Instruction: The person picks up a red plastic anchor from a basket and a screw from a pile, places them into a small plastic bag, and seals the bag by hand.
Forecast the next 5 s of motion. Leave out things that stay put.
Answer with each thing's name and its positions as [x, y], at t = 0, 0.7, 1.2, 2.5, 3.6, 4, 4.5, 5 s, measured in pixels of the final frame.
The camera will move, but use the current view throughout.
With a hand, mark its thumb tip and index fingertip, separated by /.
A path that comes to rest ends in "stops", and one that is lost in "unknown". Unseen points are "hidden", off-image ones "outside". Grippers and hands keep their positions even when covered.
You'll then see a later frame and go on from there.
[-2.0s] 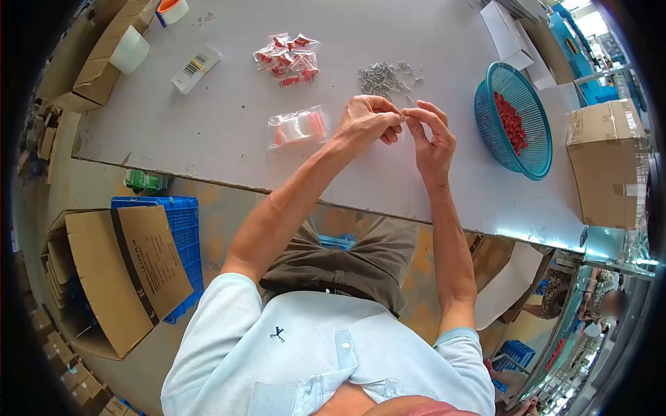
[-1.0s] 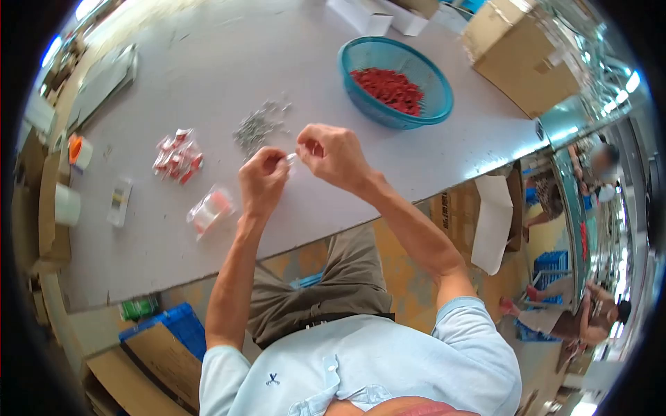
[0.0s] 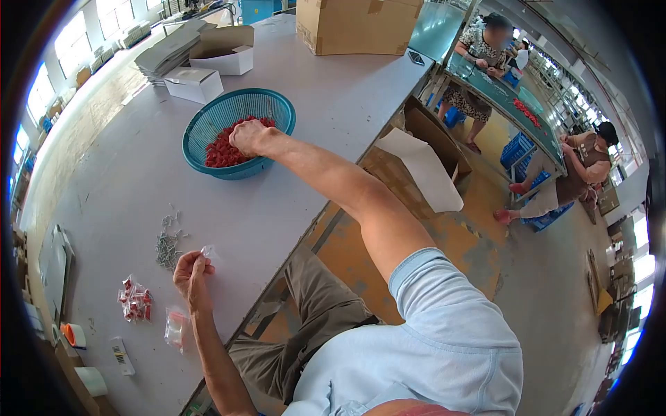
red plastic anchor: hidden [194, 169] [202, 247] [203, 253] [196, 253] hidden hidden hidden
red plastic anchor: hidden hidden hidden hidden [196, 192] [196, 253] [206, 252] [206, 259]
right hand: [248, 145]/[242, 144] [198, 176]/[197, 161] [197, 250]/[195, 239] [208, 152]/[206, 148] [199, 191]/[197, 186] [198, 254]/[197, 249] [204, 251]/[205, 248] [205, 255]/[204, 251]

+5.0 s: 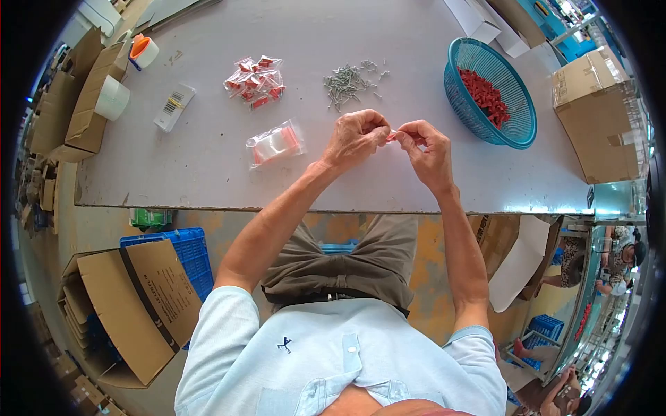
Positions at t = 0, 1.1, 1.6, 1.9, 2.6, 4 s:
small clear zip bag: [392, 136] [394, 150] [393, 150] [390, 152] [258, 105] [258, 105]
left hand: [386, 129]/[387, 131] [390, 142]/[391, 139] [392, 143]/[393, 140] [392, 140]/[393, 140] [237, 84]/[235, 69] [280, 159]/[278, 151]
right hand: [398, 135]/[399, 131] [398, 141]/[398, 141] [402, 140]/[403, 139] [401, 143]/[400, 143] [354, 141]/[352, 139] [307, 127]/[309, 129]

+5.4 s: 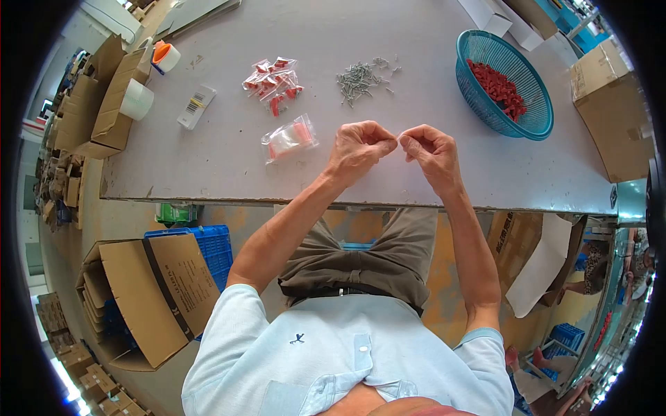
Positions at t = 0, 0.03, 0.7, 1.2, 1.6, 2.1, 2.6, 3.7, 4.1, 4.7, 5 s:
small clear zip bag: [399, 140] [399, 140] [399, 127] [399, 134] [381, 128] [385, 120] [385, 121] [371, 108] [374, 110] [377, 115] [373, 111]
small silver screw: hidden hidden hidden hidden hidden hidden [391, 78] [386, 83] [376, 110] hidden hidden
left hand: [394, 142]/[393, 140] [394, 142]/[393, 140] [403, 138]/[398, 138] [390, 129]/[388, 128] [375, 128]/[374, 126] [376, 122]/[376, 121] [376, 123]/[377, 122] [364, 111]/[364, 110] stops
right hand: [402, 138]/[401, 138] [405, 133]/[406, 133] [407, 132]/[402, 134] [404, 139]/[407, 139] [385, 132]/[386, 131] [418, 61]/[407, 50] [399, 73]/[393, 69] [394, 88]/[394, 87] [373, 113]/[376, 104] [391, 94]/[404, 88] [395, 91]/[401, 89]

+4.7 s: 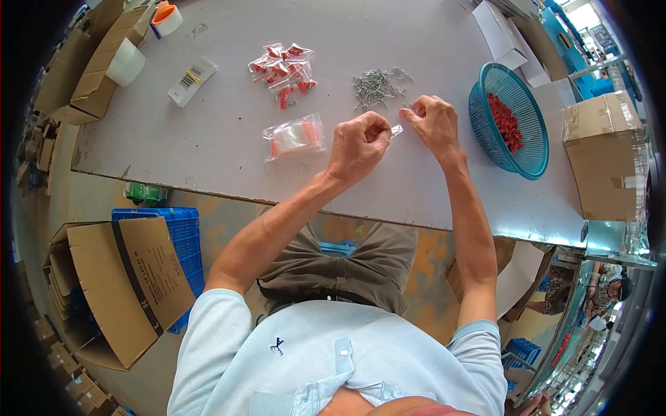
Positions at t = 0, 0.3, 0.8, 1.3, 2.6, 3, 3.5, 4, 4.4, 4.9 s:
small clear zip bag: [395, 131] [392, 127] [390, 124] [394, 128] [394, 136] [399, 141] [431, 145] [428, 141] [418, 131] [417, 126]
red plastic anchor: hidden hidden hidden hidden hidden hidden hidden hidden [508, 102] [431, 135]
small silver screw: hidden [407, 115] [394, 132] [396, 132] hidden hidden hidden hidden hidden hidden
left hand: [387, 132]/[388, 130] [384, 129]/[386, 127] [382, 126]/[381, 124] [388, 131]/[387, 125] [387, 132]/[388, 130] [394, 141]/[394, 138] [423, 147]/[426, 145] [419, 139]/[422, 136] [411, 131]/[413, 130] [410, 128]/[410, 126]
right hand: [407, 109]/[420, 106] [410, 107]/[415, 106] [398, 132]/[399, 126] [401, 129]/[408, 121] [406, 126]/[404, 119] [406, 141]/[406, 138] [501, 145]/[503, 135] [496, 130]/[491, 120] [513, 102]/[513, 102] [429, 135]/[429, 137]

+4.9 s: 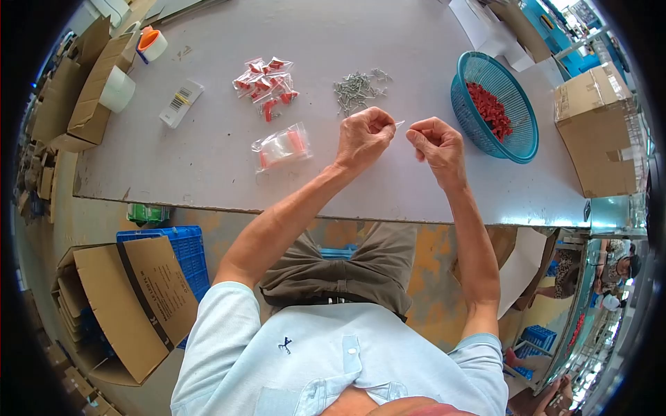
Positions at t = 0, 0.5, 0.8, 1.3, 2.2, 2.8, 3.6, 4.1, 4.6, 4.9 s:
small clear zip bag: [399, 124] [396, 130] [398, 132] [400, 136] [414, 139] [410, 142] [407, 134] [404, 135] stops
left hand: [392, 126]/[391, 124] [391, 129]/[396, 125] [392, 133]/[391, 130] [395, 134]/[393, 131] [407, 144]/[410, 141] [408, 141]/[405, 140] [403, 134]/[401, 132] [400, 134]/[402, 131] [405, 138]/[407, 135] [399, 135]/[400, 134]
right hand: [410, 131]/[410, 132] [410, 126]/[407, 115] [405, 128]/[398, 120] [405, 128]/[405, 128] [425, 144]/[428, 144] [474, 114]/[474, 107] [417, 140]/[420, 138] [411, 136]/[415, 139] [411, 135]/[411, 137] [412, 137]/[413, 133]

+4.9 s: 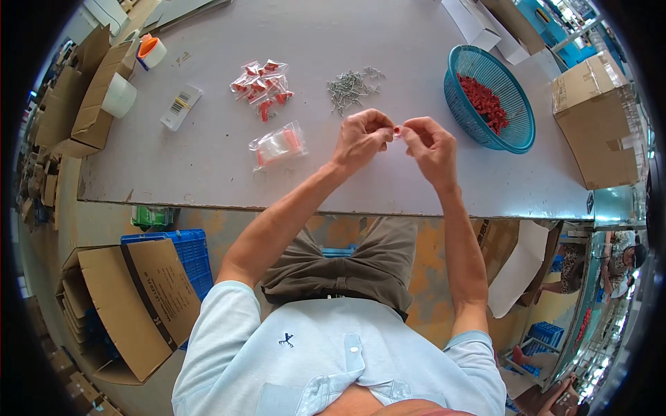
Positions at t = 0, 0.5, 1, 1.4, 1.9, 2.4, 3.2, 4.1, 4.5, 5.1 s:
small clear zip bag: [396, 132] [399, 148] [399, 153] stops
left hand: [392, 129]/[392, 128] [398, 133]/[398, 132] [400, 145]/[400, 142] [401, 147]/[400, 143] [400, 146]/[402, 143] [397, 140]/[398, 137] [400, 144]/[400, 141] [401, 142]/[401, 140] [402, 147]/[400, 143] [396, 145]/[398, 141]
right hand: [403, 130]/[405, 127] [404, 141]/[403, 139] [407, 142]/[405, 141] [408, 145]/[404, 145] [408, 145]/[406, 145] [407, 143]/[405, 139] [412, 143]/[410, 143] stops

